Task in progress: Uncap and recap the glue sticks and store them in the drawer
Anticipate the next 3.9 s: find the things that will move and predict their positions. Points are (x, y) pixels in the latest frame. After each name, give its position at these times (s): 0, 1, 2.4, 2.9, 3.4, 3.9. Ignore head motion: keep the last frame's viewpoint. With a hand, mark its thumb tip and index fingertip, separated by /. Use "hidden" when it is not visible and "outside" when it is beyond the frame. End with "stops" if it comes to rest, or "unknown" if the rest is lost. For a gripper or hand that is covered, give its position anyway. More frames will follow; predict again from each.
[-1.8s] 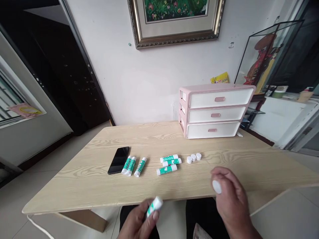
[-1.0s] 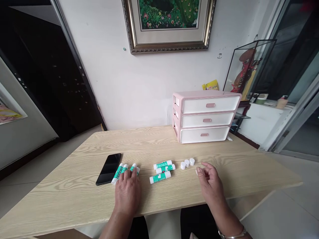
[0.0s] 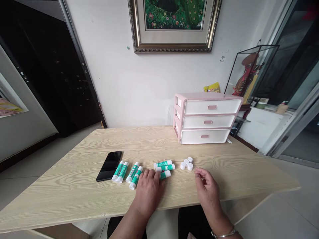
green and white glue stick: (162, 175) (170, 205) (142, 169) (140, 169) (142, 170) (144, 172)
green and white glue stick: (166, 168) (166, 168) (158, 152) (159, 157) (153, 171) (154, 173)
green and white glue stick: (162, 163) (162, 163) (156, 148) (157, 152) (157, 165) (157, 168)
left hand: (160, 180)/(160, 176) (178, 209)/(179, 212) (144, 176)/(145, 172) (141, 175)/(144, 171) (148, 177)/(150, 171) (158, 183)/(156, 173)
right hand: (196, 173)/(193, 171) (175, 191)/(168, 192) (165, 152)/(159, 143) (161, 160)/(158, 153) (161, 170)/(159, 167) (168, 178)/(162, 175)

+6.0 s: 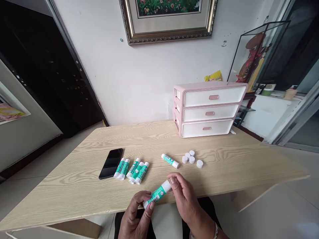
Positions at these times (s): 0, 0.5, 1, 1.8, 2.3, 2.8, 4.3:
green and white glue stick: (158, 195) (164, 213) (153, 206) (153, 170) (152, 171) stops
green and white glue stick: (170, 161) (170, 161) (170, 161) (170, 161) (170, 161) (168, 161) (171, 225)
white glue stick cap: (167, 186) (185, 181) (204, 176) (206, 154) (200, 156) (195, 157) (195, 157)
left hand: (152, 206)/(151, 201) (170, 219)/(172, 204) (155, 213)/(156, 201) (149, 176)/(153, 168) (149, 178)/(154, 170) (151, 181)/(155, 176) (175, 227)/(179, 238)
right hand: (171, 178)/(166, 184) (165, 196)/(158, 198) (205, 166)/(201, 166) (204, 154)/(204, 149) (197, 152)/(194, 151) (172, 166)/(168, 162) (184, 184)/(180, 184)

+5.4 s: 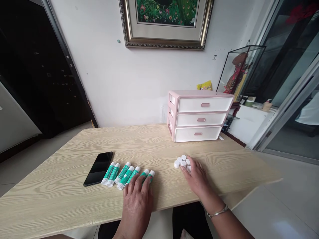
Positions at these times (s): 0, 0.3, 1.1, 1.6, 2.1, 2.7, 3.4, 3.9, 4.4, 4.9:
green and white glue stick: (126, 177) (126, 177) (126, 177) (130, 172) (137, 174) (135, 180) (135, 180) (135, 180) (135, 180) hidden
green and white glue stick: (144, 175) (144, 175) (144, 175) (142, 174) (151, 167) (151, 167) (150, 165) stops
green and white glue stick: (150, 177) (149, 178) (145, 182) (151, 172) (156, 164) (157, 167) (158, 164) (154, 165) stops
green and white glue stick: (108, 173) (108, 173) (110, 170) (112, 168) (124, 163) (127, 163) (127, 164) (119, 169) stops
green and white glue stick: (114, 175) (114, 175) (115, 171) (118, 167) (130, 164) (130, 168) (130, 169) (123, 173) stops
green and white glue stick: (123, 172) (123, 172) (123, 169) (125, 168) (133, 168) (129, 173) stops
left hand: (147, 186)/(150, 177) (146, 188)/(150, 179) (128, 182)/(121, 169) (127, 179)/(128, 170) (137, 179)/(140, 171) (127, 170)/(131, 162) (124, 170)/(130, 162) (127, 180)/(134, 181) (108, 168)/(114, 219) (62, 162)/(94, 217)
right hand: (183, 166)/(185, 156) (179, 166)/(179, 157) (148, 204)/(140, 186) (138, 204)/(134, 187) (155, 178)/(150, 184) (155, 174)/(151, 169) (159, 169)/(152, 166) (156, 175)/(154, 181) (170, 157)/(174, 199) (186, 136)/(183, 184)

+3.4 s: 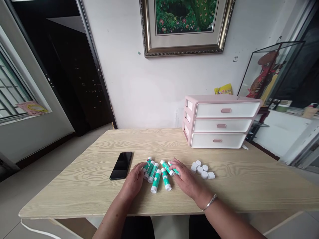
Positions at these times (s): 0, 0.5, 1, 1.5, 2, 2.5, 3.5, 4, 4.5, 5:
left hand: (143, 170)/(147, 163) (149, 179)/(154, 181) (139, 165)/(143, 210) (114, 155)/(132, 203) (118, 147)/(134, 190) (121, 148)/(134, 189) (127, 144)/(136, 181) (132, 146)/(139, 181) (133, 147)/(141, 179) (135, 148)/(141, 178)
right hand: (176, 174)/(169, 170) (175, 178)/(173, 183) (191, 162)/(196, 203) (209, 142)/(208, 189) (209, 138)/(203, 180) (208, 140)/(201, 179) (205, 135)/(200, 169) (198, 140)/(195, 171) (193, 143)/(191, 170) (189, 142)/(188, 168)

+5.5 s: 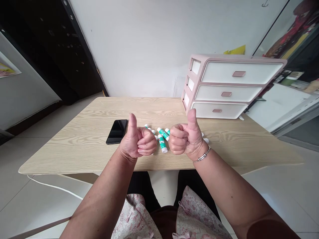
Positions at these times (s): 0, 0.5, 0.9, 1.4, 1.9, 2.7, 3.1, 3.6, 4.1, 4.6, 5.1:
left hand: (130, 111)/(137, 142) (132, 113)/(138, 143) (128, 121)/(139, 152) (114, 110)/(133, 149) (114, 112)/(133, 149) (135, 128)/(136, 154) (149, 149)/(143, 155) (148, 154)/(143, 161) unknown
right hand: (193, 106)/(187, 134) (193, 108)/(187, 136) (208, 116)/(189, 145) (221, 106)/(196, 142) (216, 106)/(198, 140) (181, 134)/(185, 153) (184, 150)/(184, 156) (205, 147)/(205, 145) (208, 147)/(204, 138) (205, 147)/(202, 139) (204, 147)/(203, 142)

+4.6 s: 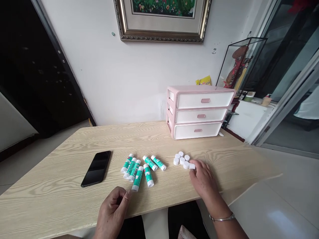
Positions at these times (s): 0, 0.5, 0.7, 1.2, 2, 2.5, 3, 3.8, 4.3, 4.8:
green and white glue stick: (148, 175) (148, 175) (148, 175) (148, 175) (148, 175) (149, 177) (150, 181) (151, 194) (149, 214) (148, 224)
white glue stick cap: (192, 166) (192, 168) (192, 168) (192, 168) (191, 168) (192, 168) (192, 168) (188, 180) (163, 205) (159, 218)
left hand: (132, 192)/(126, 204) (131, 190)/(126, 203) (130, 190)/(126, 203) (128, 195)/(124, 207) (137, 182)/(147, 175) (146, 179)/(153, 177) (146, 181)/(153, 182) (153, 197)/(156, 185) (153, 221)/(157, 204) (152, 233)/(158, 210)
right hand: (195, 170)/(190, 162) (194, 170)/(191, 165) (193, 170)/(191, 165) (193, 170)/(190, 165) (192, 171)/(190, 166) (192, 171)/(190, 167) (192, 171)/(190, 167) (190, 178)/(183, 175) (167, 201)/(163, 194) (165, 218)/(159, 203)

